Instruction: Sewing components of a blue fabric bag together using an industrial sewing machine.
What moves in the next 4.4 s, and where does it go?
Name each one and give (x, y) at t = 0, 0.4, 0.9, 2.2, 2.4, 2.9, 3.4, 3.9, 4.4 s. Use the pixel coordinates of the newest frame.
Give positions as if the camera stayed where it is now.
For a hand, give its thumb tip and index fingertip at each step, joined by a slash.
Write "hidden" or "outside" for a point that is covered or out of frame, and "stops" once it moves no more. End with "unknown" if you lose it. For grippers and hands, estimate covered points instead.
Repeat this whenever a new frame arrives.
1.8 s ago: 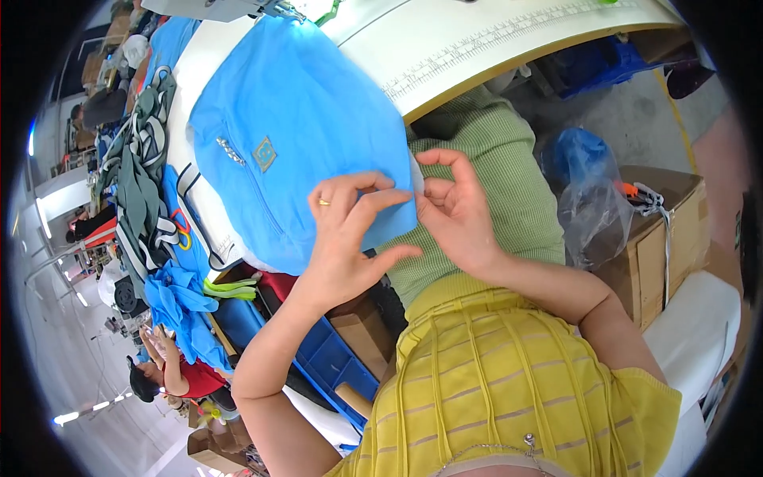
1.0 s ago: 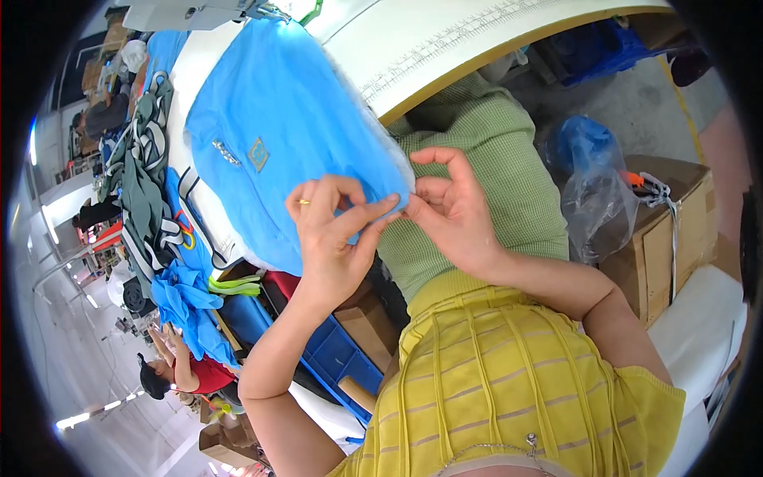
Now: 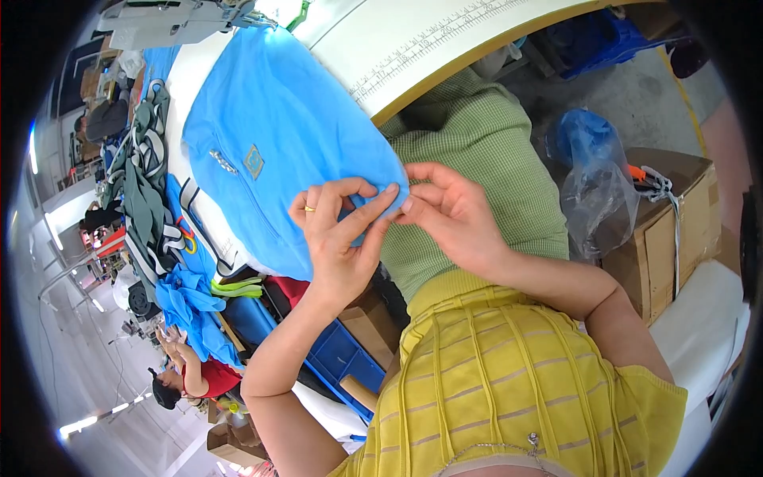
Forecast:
blue fabric bag panel with lining and strap: (290, 148) (285, 147) (273, 147) (271, 147) (272, 147) (273, 148) (276, 147) (272, 141) (256, 125)
left hand: (392, 217)/(397, 192) (371, 218)/(390, 189) (325, 244)/(340, 208) (303, 60)/(306, 54) (309, 58)/(301, 48) (304, 63)/(301, 48) (305, 62)/(304, 41) (319, 79)/(321, 57) (303, 60)/(308, 41)
right hand: (403, 200)/(392, 174) (414, 199)/(396, 146) (400, 199)/(377, 194) (401, 216)/(394, 211) (406, 218)/(391, 214) (405, 219)/(400, 211) (409, 207)/(404, 201) (403, 195)/(398, 189) (373, 155)/(363, 148)

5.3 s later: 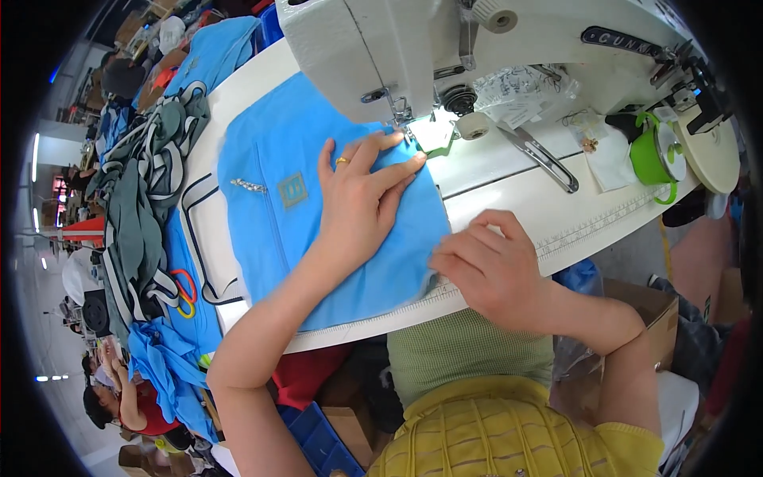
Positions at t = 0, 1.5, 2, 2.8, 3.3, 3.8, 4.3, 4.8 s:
blue fabric bag panel with lining and strap: (328, 205) (307, 166) (296, 157) (289, 168) (291, 166) (296, 212) (325, 246) (327, 244)
left hand: (405, 181)/(420, 163) (391, 222)/(413, 205) (380, 192)/(406, 171) (386, 190)/(376, 179) (378, 182)/(407, 168) (392, 178)/(411, 155) (402, 201)/(393, 192) (383, 184)/(382, 185)
right hand: (452, 274)/(446, 262) (456, 222)/(437, 196) (449, 201)/(430, 177) (452, 210)/(440, 209) (424, 234)/(412, 220) (428, 233)/(415, 219) (461, 203)/(452, 198) (441, 193)/(418, 163)

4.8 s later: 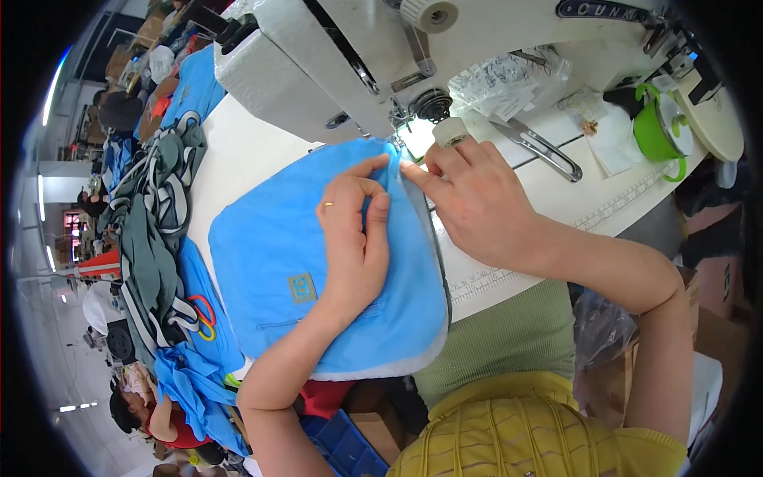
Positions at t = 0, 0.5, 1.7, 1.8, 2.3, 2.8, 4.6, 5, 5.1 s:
small white printed label: hidden hidden hidden hidden hidden (436, 192) (411, 185) (402, 157) (403, 157)
left hand: (381, 194)/(380, 195) (406, 211)/(418, 189) (407, 203)/(417, 186) (408, 203)/(417, 186) (405, 199)/(414, 185) (413, 197)/(410, 173) (406, 190)/(399, 187) (399, 165)/(392, 161) (401, 171)/(397, 164)
right hand: (441, 196)/(414, 169) (453, 224)/(435, 217) (468, 230)/(449, 208) (471, 228)/(450, 206) (507, 131)/(514, 116) (462, 158)/(447, 159) (444, 205)/(441, 194) (447, 223)/(423, 204) (447, 226)/(424, 204)

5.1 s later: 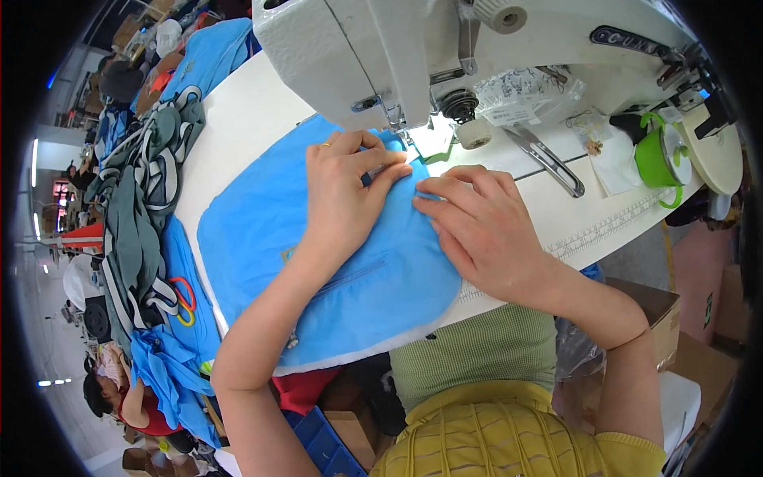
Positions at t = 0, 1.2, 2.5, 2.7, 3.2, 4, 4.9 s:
blue fabric bag panel with lining and strap: (329, 244) (330, 245) (321, 227) (314, 229) (316, 228) (322, 231) (305, 201)
small white printed label: (409, 155) (398, 146) (380, 143) (380, 143) (380, 143) (380, 143) hidden
left hand: (402, 169)/(399, 162) (387, 161)/(389, 150) (378, 239)/(369, 246) (319, 231)/(326, 240) (407, 255)/(396, 249) (384, 278)/(428, 240) (385, 225)/(419, 192)
right hand: (444, 229)/(424, 205) (442, 229)/(422, 204) (459, 249)/(451, 229) (437, 224)/(416, 193) (441, 229)/(433, 186) (461, 282)/(449, 253) (450, 239)/(437, 211)

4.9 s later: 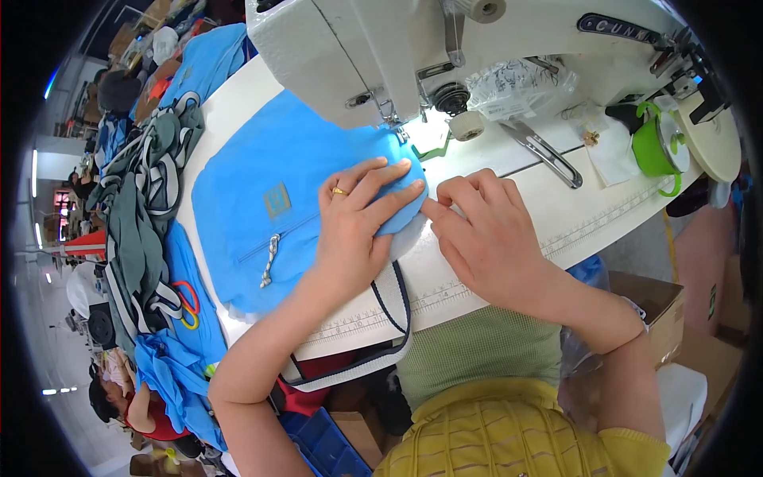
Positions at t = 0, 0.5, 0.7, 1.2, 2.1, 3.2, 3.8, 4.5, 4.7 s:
blue fabric bag panel with lining and strap: (304, 200) (304, 199) (303, 200) (296, 186) (294, 184) (289, 206) (293, 219) (312, 243) (306, 238)
small white printed label: hidden hidden hidden hidden hidden hidden (291, 115) (283, 129) (284, 125)
left hand: (384, 223)/(417, 188) (376, 232)/(414, 191) (382, 237)/(416, 199) (379, 209)/(405, 175) (398, 204)/(408, 185) (375, 186)/(382, 178) (391, 190)/(405, 167) (381, 384)/(360, 317) (324, 341)/(313, 335)
right hand: (448, 234)/(434, 206) (442, 240)/(425, 212) (444, 244)/(431, 218) (430, 216)/(427, 197) (430, 210)/(429, 177) (408, 216)/(402, 190) (414, 202)/(422, 195) (490, 337)/(468, 310) (492, 287)/(465, 275)

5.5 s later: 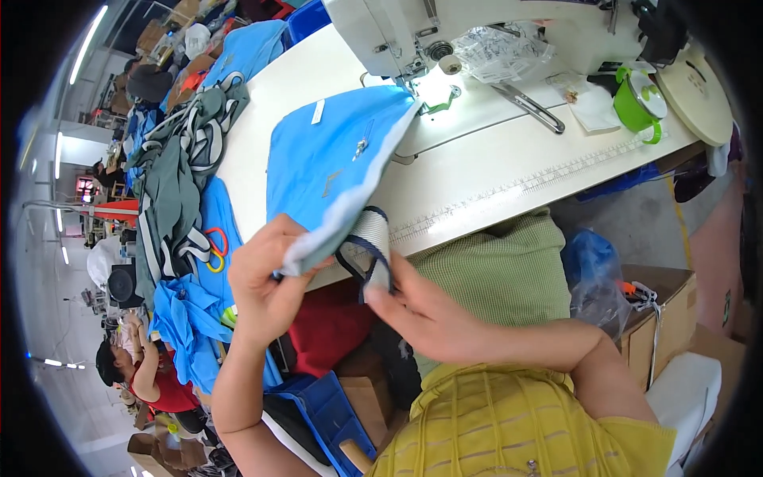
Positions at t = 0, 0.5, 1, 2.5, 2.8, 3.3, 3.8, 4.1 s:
blue fabric bag panel with lining and strap: (334, 173) (357, 196) (358, 192) (375, 202) stops
left hand: (320, 257)/(324, 254) (399, 282)/(380, 266) (394, 151)/(394, 155) (415, 136)/(425, 124) (410, 141)/(423, 122) (411, 146)/(429, 130) (429, 147)/(430, 126) (428, 164)/(434, 144)
right hand: (364, 296)/(368, 250) (414, 372)/(437, 365) (423, 190)/(428, 129) (452, 203)/(431, 168) (447, 203)/(428, 166) (452, 206)/(439, 173) (459, 223)/(444, 189) (459, 232)/(444, 198)

